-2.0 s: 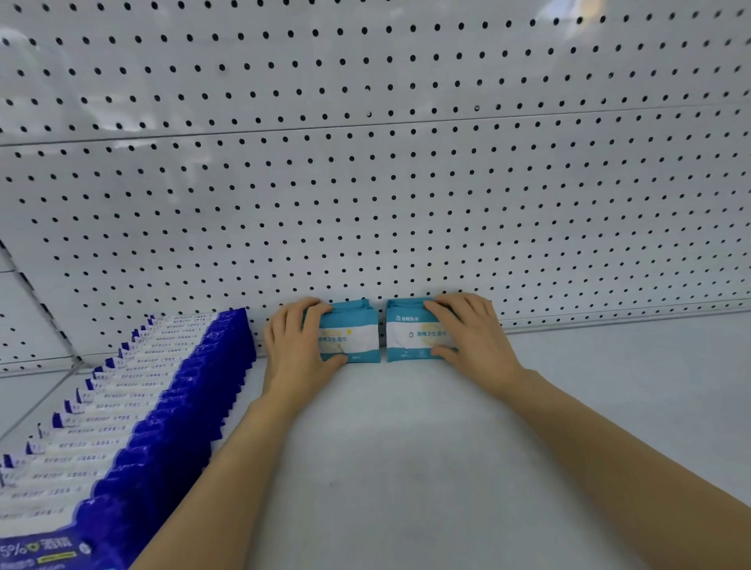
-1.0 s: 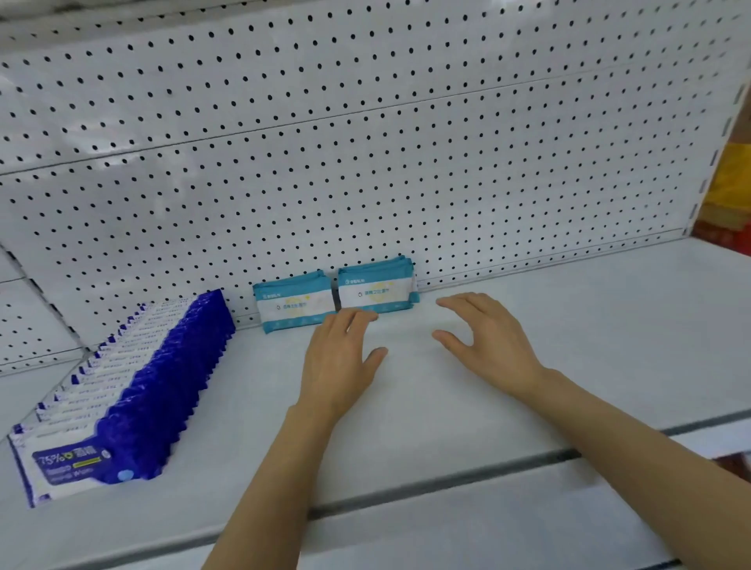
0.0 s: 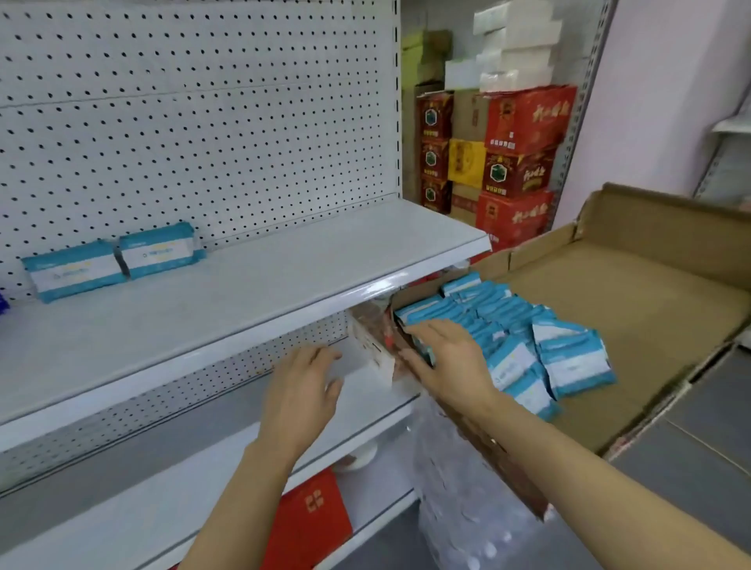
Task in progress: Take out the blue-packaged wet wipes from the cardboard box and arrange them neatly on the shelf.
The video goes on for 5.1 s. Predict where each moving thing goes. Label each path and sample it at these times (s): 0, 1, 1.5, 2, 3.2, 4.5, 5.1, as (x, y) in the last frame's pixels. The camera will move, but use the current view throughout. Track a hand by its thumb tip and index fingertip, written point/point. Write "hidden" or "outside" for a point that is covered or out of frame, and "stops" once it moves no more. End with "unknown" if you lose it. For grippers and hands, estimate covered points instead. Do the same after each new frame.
blue wet wipes pack: (508, 364) (529, 387) (491, 353) (363, 363) (46, 309) (84, 275) (83, 274)
blue wet wipes pack: (577, 365) (597, 369) (602, 365) (500, 335) (154, 271) (156, 255) (158, 255)
left hand: (334, 388)/(335, 361) (510, 385)/(485, 375) (465, 354)/(448, 351) (334, 365)/(321, 342) (23, 310)/(23, 291) (90, 293)/(67, 258) (95, 293)/(68, 255)
right hand: (409, 350)/(409, 335) (582, 382)/(579, 340) (586, 367)/(594, 354) (492, 334)/(491, 306) (183, 272)/(182, 254) (178, 264)/(170, 236) (184, 268)/(164, 237)

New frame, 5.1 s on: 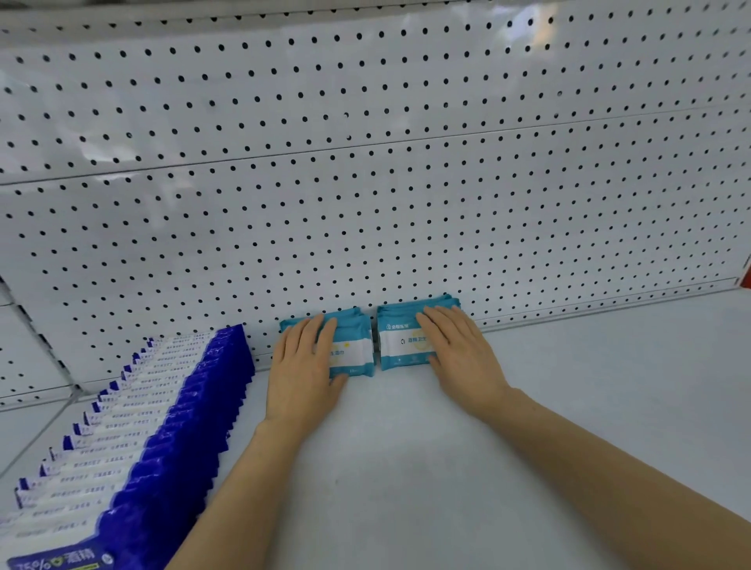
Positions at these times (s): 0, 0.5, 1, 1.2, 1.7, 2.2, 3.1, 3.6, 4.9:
blue wet wipes pack: hidden hidden hidden outside outside outside outside outside (348, 444)
blue wet wipes pack: hidden hidden hidden outside outside outside outside outside (487, 418)
left hand: (341, 376)/(325, 325) (372, 408)/(360, 368) (493, 496)/(475, 441) outside/(625, 564) outside outside outside outside (319, 430)/(317, 407)
right hand: (441, 359)/(427, 316) (477, 381)/(474, 349) (660, 507)/(645, 457) outside outside outside outside outside (509, 412)/(514, 387)

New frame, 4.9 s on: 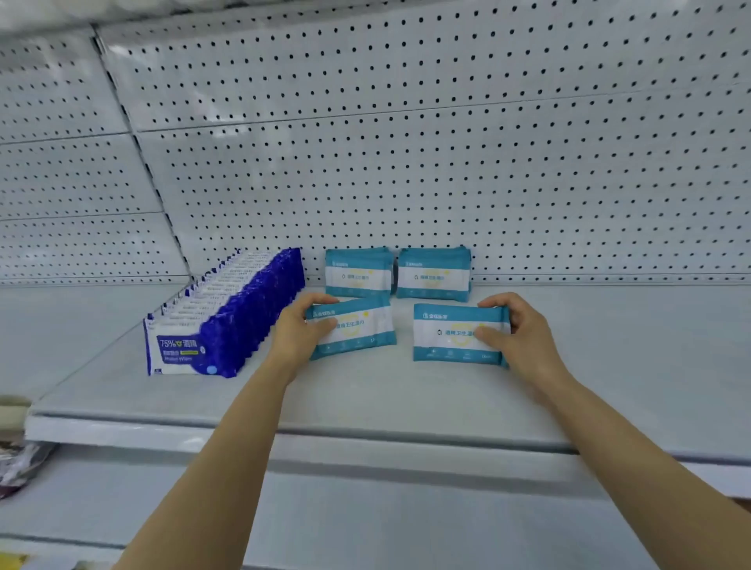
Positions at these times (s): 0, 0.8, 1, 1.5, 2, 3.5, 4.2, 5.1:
blue wet wipes pack: (350, 326) (360, 284) (361, 283) (361, 281) (355, 277) stops
blue wet wipes pack: (460, 334) (432, 284) (431, 284) (429, 283) stops
left hand: (334, 317)/(335, 301) (352, 287)/(351, 260) (363, 295)/(356, 255) (369, 296)/(357, 254) (400, 345)/(401, 310) outside outside outside
right hand: (475, 329)/(482, 310) (449, 280)/(449, 265) (443, 293)/(443, 262) (433, 297)/(435, 259) (484, 330)/(486, 305) outside outside outside

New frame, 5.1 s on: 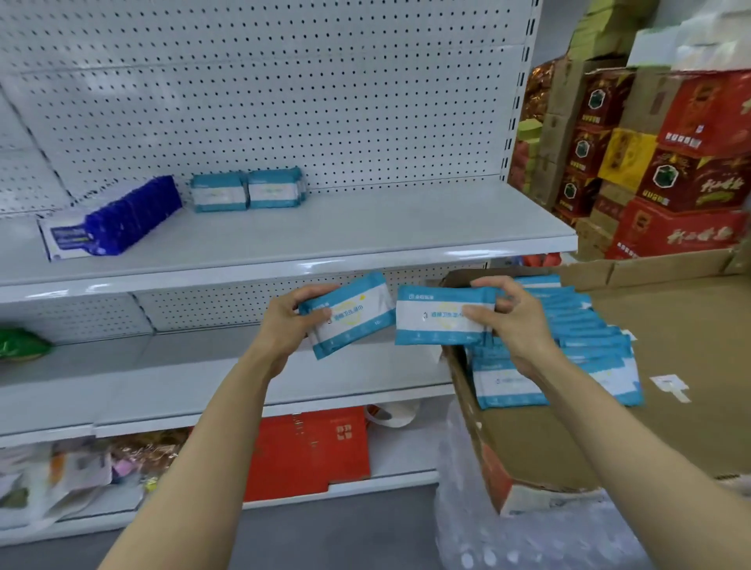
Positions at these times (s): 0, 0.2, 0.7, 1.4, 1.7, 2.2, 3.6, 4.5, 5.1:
blue wet wipes pack: (349, 314) (288, 304) (216, 282) (225, 227) (229, 209) (237, 211) (223, 200) stops
blue wet wipes pack: (445, 315) (382, 305) (286, 274) (276, 217) (275, 201) (276, 203) (269, 200) (271, 212) (271, 212)
left hand: (328, 314)/(335, 288) (261, 303)/(267, 280) (187, 271)/(194, 254) (199, 210)/(205, 200) (206, 194)/(214, 187) (211, 213)/(221, 185) (238, 214)/(226, 184) (308, 291)/(306, 270) (440, 358)/(442, 336)
right hand: (464, 311)/(471, 287) (398, 300)/(405, 278) (298, 268)/(305, 249) (285, 209)/(290, 195) (283, 194)/(286, 181) (282, 205)/(280, 181) (280, 211)/(279, 188) (336, 280)/(340, 262) (495, 370)/(503, 349)

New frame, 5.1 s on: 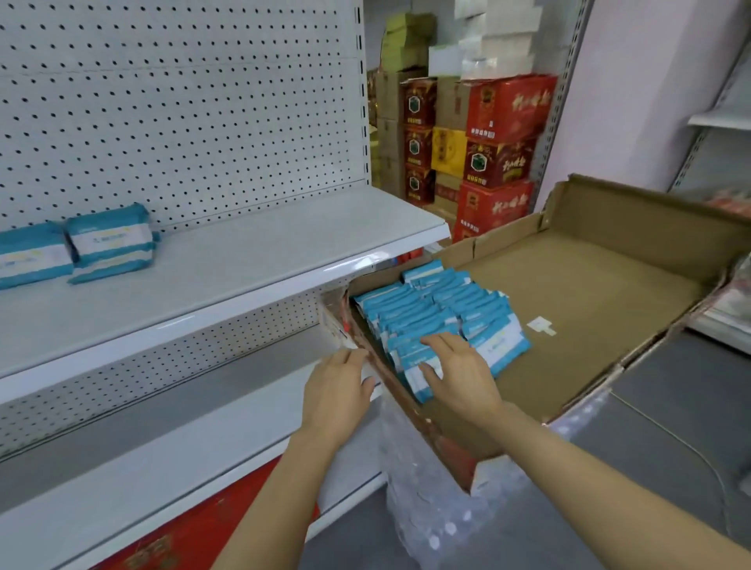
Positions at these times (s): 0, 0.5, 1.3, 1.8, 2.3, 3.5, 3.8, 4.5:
blue wet wipes pack: (429, 371) (441, 362) (431, 337) (351, 328) (161, 366) outside (4, 276) (27, 269)
blue wet wipes pack: (499, 344) (499, 345) (486, 349) (434, 315) (280, 331) (105, 258) (110, 261) (112, 249)
left hand: (374, 371)/(368, 349) (437, 379)/(420, 342) (428, 344)/(412, 335) (341, 328)/(323, 306) (147, 366)/(123, 344) outside (2, 279)/outside (28, 281)/(8, 247)
right hand: (424, 363)/(424, 341) (511, 340)/(511, 319) (493, 347)/(501, 320) (442, 318)/(446, 274) (286, 336)/(294, 291) (109, 260)/(124, 230) (111, 261)/(139, 232) (119, 250)/(132, 221)

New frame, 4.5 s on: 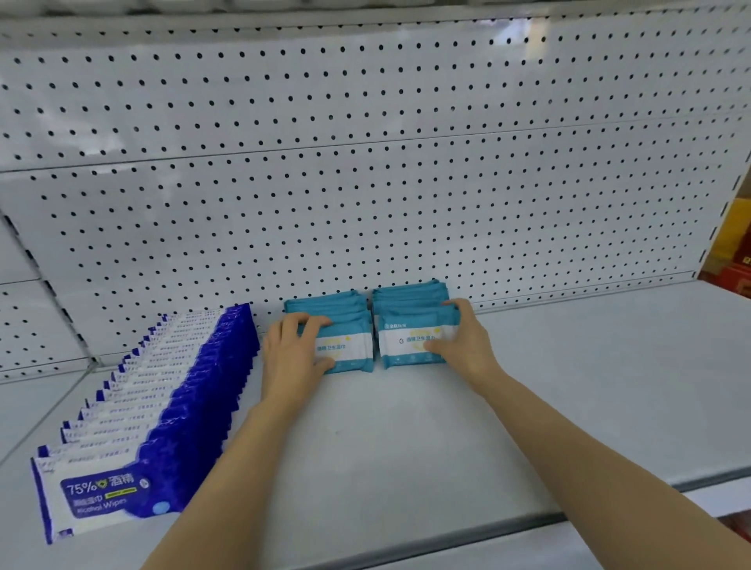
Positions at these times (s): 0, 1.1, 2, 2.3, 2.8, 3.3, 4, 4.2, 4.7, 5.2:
left hand: (330, 360)/(323, 319) (346, 368)/(333, 313) (430, 409)/(414, 371) (497, 465)/(483, 420) outside outside outside outside outside outside
right hand: (426, 342)/(442, 307) (422, 361)/(415, 305) (501, 400)/(504, 361) (594, 462)/(582, 418) outside outside outside outside outside outside

